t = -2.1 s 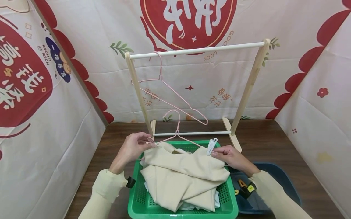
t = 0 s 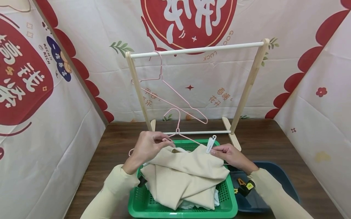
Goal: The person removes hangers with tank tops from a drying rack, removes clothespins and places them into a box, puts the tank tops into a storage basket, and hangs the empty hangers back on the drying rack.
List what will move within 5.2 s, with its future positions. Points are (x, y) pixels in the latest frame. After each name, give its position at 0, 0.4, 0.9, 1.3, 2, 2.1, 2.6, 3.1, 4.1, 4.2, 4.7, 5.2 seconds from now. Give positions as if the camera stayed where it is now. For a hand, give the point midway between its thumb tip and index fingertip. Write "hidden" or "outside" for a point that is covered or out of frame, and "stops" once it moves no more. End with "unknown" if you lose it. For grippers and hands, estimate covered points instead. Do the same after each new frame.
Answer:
pink clothespin: (168, 142) (190, 152) (206, 162) (213, 164) (226, 169) (227, 169) (232, 174) (231, 175) (232, 177) (233, 177) (239, 179) (239, 179)
left hand: (178, 142) (201, 155) (216, 166) (223, 170) (235, 172) (236, 171) (241, 176) (238, 177) (236, 179) (236, 179) (235, 179) (228, 173)

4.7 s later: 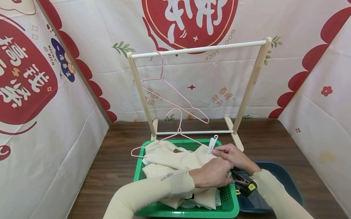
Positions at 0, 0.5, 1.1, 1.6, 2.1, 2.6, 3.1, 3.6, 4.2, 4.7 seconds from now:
left hand: (237, 180) (230, 173) (213, 156) (190, 145) (171, 135) (162, 140) (158, 151) (157, 154) stops
right hand: (218, 153) (218, 153) (218, 153) (217, 153) (217, 152) (217, 153) (217, 153) (217, 154) (215, 149) (213, 146)

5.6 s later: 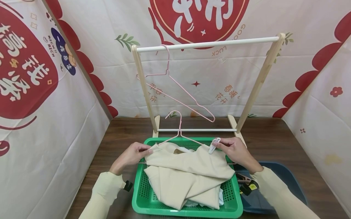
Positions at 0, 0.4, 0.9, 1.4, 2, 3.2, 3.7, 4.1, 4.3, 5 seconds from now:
white clothespin: (214, 145) (215, 144) (223, 141) (232, 141) (239, 145) (246, 165) (248, 172) (248, 173) (247, 173) (243, 178)
right hand: (219, 143) (220, 143) (230, 142) (238, 141) (246, 143) (250, 166) (253, 174) (254, 177) (254, 177) (249, 164)

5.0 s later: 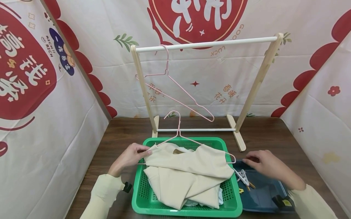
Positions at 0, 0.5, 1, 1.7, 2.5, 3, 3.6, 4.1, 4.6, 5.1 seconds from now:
pink wire hanger: (179, 136) (180, 136) (179, 136) (181, 138) (185, 140) (193, 139) (204, 137) (208, 134) (209, 132) (209, 132)
right hand: (249, 163) (232, 151) (219, 145) (203, 145) (206, 146) (215, 145) (226, 143) (230, 141) stops

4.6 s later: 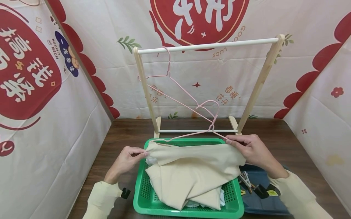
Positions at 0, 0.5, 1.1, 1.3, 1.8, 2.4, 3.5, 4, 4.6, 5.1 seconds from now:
pink wire hanger: (211, 133) (210, 132) (210, 126) (207, 125) (205, 120) (211, 114) (244, 105) (255, 105) (257, 110) (251, 108)
beige tank top: (192, 171) (193, 171) (193, 172) (192, 172) (190, 174) (188, 174) stops
left hand: (154, 154) (154, 155) (155, 158) (154, 158) (153, 157) (155, 161) (153, 158) (147, 150) (148, 149) (150, 150)
right hand: (232, 141) (231, 140) (229, 137) (226, 138) (220, 140) (221, 135) (244, 130) (256, 133) (261, 136) (259, 132)

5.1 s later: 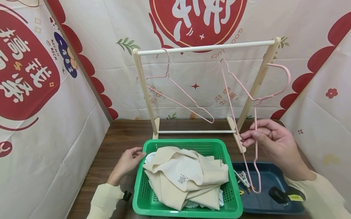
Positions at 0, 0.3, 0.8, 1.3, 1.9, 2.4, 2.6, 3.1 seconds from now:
pink wire hanger: (249, 108) (245, 103) (240, 95) (236, 87) (234, 83) (232, 86) (231, 87) hidden
right hand: (257, 132) (252, 124) (247, 111) (242, 96) (241, 87) (238, 89) (238, 90) unknown

